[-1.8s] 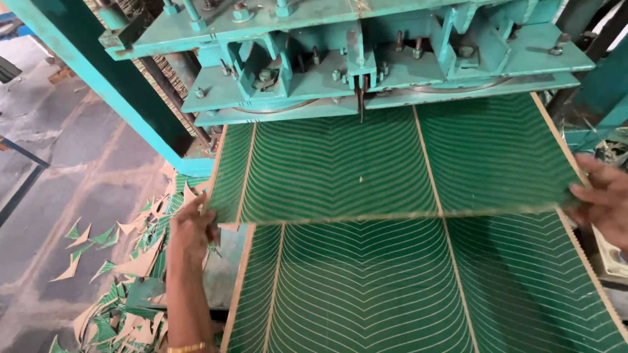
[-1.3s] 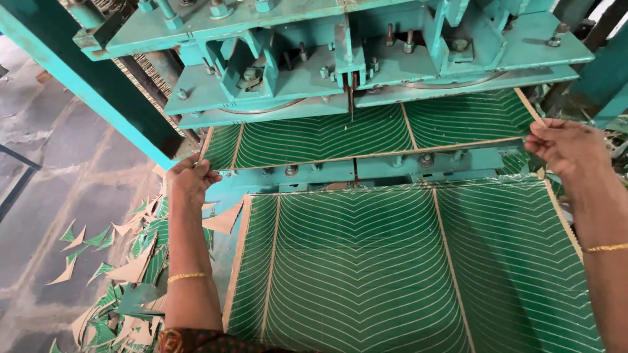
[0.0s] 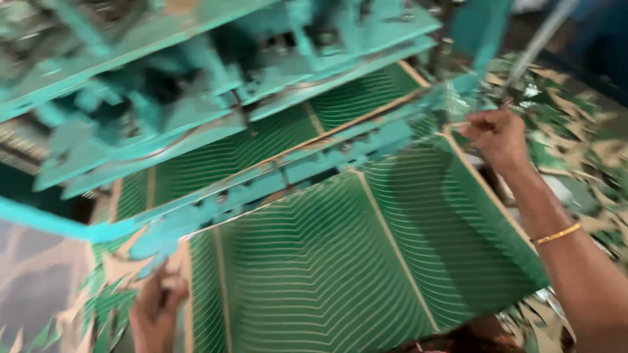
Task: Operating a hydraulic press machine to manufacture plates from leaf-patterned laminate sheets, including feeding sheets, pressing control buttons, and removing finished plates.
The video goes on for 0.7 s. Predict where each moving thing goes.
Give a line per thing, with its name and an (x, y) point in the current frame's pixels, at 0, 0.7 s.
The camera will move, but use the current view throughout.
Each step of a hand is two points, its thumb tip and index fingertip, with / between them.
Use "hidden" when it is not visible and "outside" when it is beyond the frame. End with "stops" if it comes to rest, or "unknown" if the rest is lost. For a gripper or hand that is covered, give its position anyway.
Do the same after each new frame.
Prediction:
left hand: (180, 283)/(165, 268) (245, 320)/(214, 297)
right hand: (464, 127)/(469, 122) (503, 196)/(520, 176)

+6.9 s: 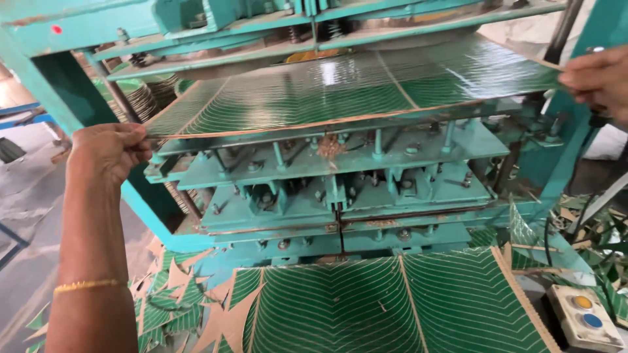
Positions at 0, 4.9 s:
left hand: (139, 127)/(140, 129) (389, 260)/(382, 226)

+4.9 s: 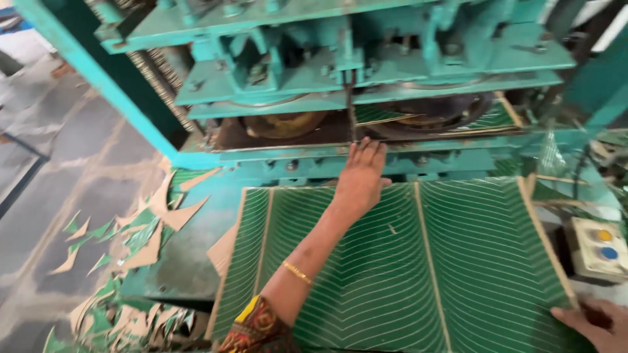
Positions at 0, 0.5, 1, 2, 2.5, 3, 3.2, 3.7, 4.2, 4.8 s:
green leaf-patterned laminate sheet: (392, 265) (392, 265) (392, 265) (379, 238) (383, 239) (395, 228) (386, 195) (372, 126) (369, 126) (362, 125)
green laminate offcut with tan edge: (461, 118) (467, 117) (490, 121) hidden hidden hidden hidden hidden hidden hidden
left hand: (385, 182)/(380, 145) (453, 145)/(430, 107) (446, 151)/(448, 145) (227, 272)/(217, 268) (219, 278)/(206, 273) (225, 314)/(220, 290) (208, 267)/(201, 255) (212, 153)/(211, 147) (220, 149)/(214, 142) (212, 150)/(203, 145)

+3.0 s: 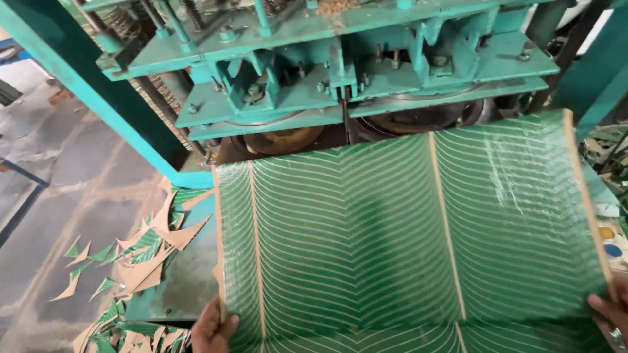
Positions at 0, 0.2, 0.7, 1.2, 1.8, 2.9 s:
green leaf-patterned laminate sheet: (397, 226) (386, 191) (367, 125) (364, 127) (358, 126) (349, 118)
left hand: (234, 318)/(228, 294) (216, 269)/(208, 258) (216, 160)/(215, 155) (223, 156)/(217, 151) (216, 157)/(207, 154) (288, 260)/(267, 233)
right hand: (588, 292)/(593, 279) (575, 243)/(576, 238) (529, 121)/(532, 118) (513, 117)/(516, 113) (503, 111)/(504, 108) (558, 230)/(586, 215)

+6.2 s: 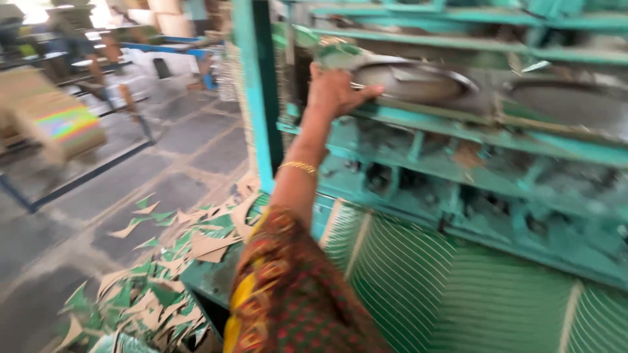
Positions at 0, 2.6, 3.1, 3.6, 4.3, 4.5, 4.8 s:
green leaf-patterned laminate sheet: (481, 294) (439, 231) (490, 173) (495, 105) (494, 109) (496, 100) (499, 103)
left hand: (383, 93)/(349, 83) (274, 283)/(270, 259) (286, 151)/(284, 144) (312, 80)/(307, 82) (312, 84)/(308, 83) (302, 97)/(301, 89) (304, 102)/(304, 89)

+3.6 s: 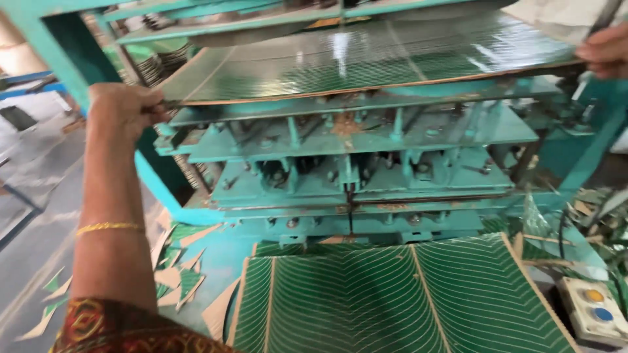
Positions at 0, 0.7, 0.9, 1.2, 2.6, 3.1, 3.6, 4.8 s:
green leaf-patterned laminate sheet: (358, 61) (354, 68) (349, 61) (352, 63) (338, 49) (338, 49) hidden hidden
left hand: (160, 89)/(156, 94) (164, 95)/(159, 94) (157, 113)/(152, 104) (161, 118)/(154, 104) (316, 317)/(290, 291) (315, 315)/(289, 286) (313, 312)/(287, 285) (431, 207)/(415, 189)
right hand: (577, 54)/(582, 55) (565, 62)/(572, 61) (565, 64)/(574, 63) (562, 68)/(565, 67) unknown

